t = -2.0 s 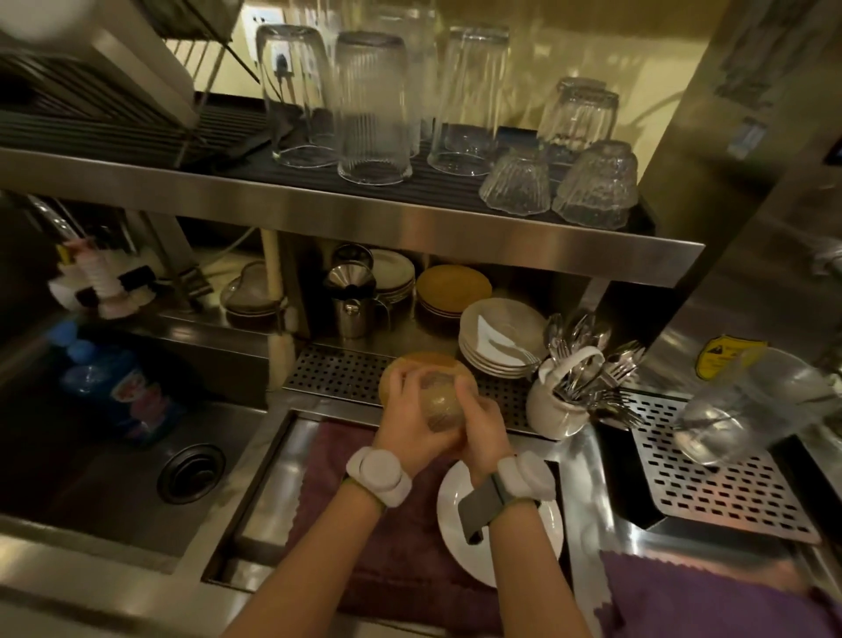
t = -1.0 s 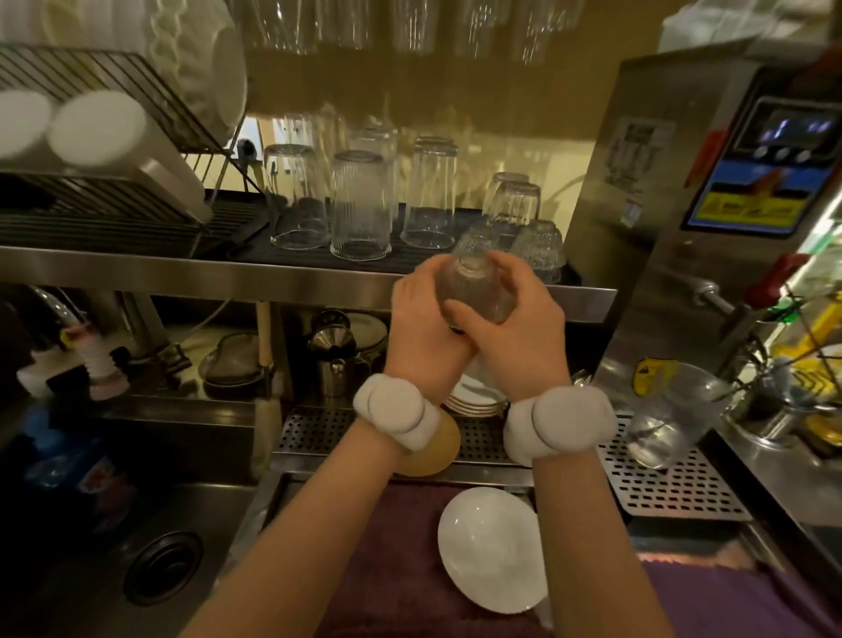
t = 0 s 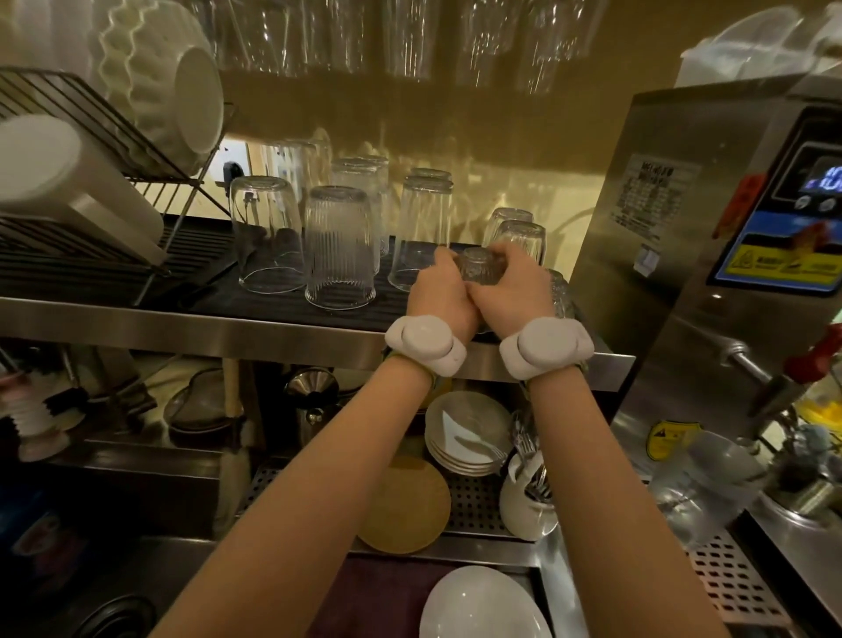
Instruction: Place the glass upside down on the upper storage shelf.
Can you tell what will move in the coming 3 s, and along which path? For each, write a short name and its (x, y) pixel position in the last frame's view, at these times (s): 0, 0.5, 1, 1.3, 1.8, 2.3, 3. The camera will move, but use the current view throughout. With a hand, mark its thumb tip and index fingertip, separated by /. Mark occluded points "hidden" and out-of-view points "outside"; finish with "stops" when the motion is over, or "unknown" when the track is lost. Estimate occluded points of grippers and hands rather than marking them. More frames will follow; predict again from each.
small ribbed glass: (480, 267) (476, 276) (477, 275) (476, 277) (482, 288) stops
left hand: (467, 285)/(454, 258) (466, 295)/(450, 269) (465, 300)/(453, 272) (476, 310)/(457, 258) (435, 359)/(449, 324) (353, 474)/(353, 471) (346, 501)/(337, 489)
right hand: (462, 282)/(485, 246) (478, 288)/(488, 256) (473, 292)/(487, 257) (460, 288)/(496, 255) (497, 308)/(488, 304) (450, 464)/(439, 474) (448, 519)/(458, 526)

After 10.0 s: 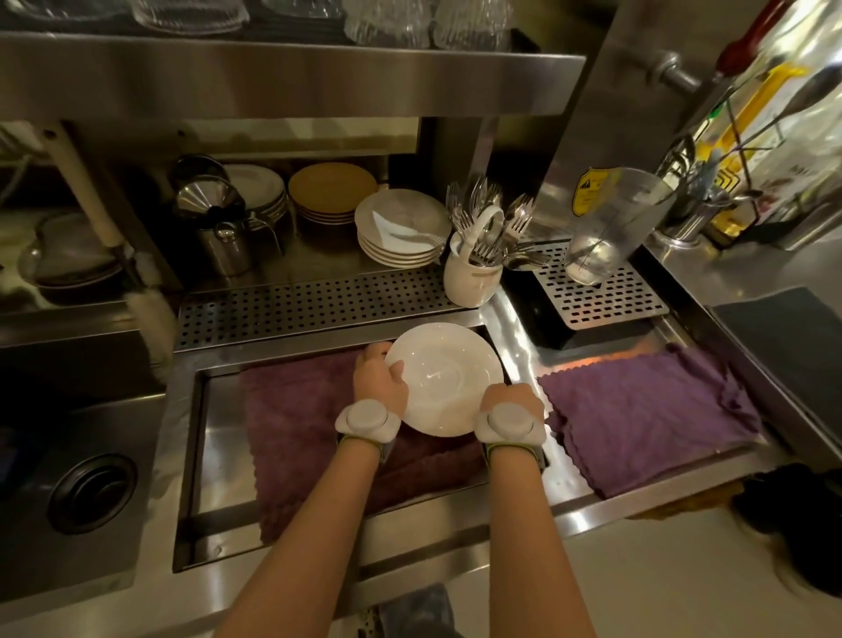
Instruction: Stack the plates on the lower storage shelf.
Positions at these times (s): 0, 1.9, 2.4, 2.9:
white plate: (443, 378) (408, 225) (414, 223) (415, 228)
right hand: (490, 417)/(493, 409) (381, 252)/(422, 247) (382, 245)/(430, 244) (387, 249)/(440, 238)

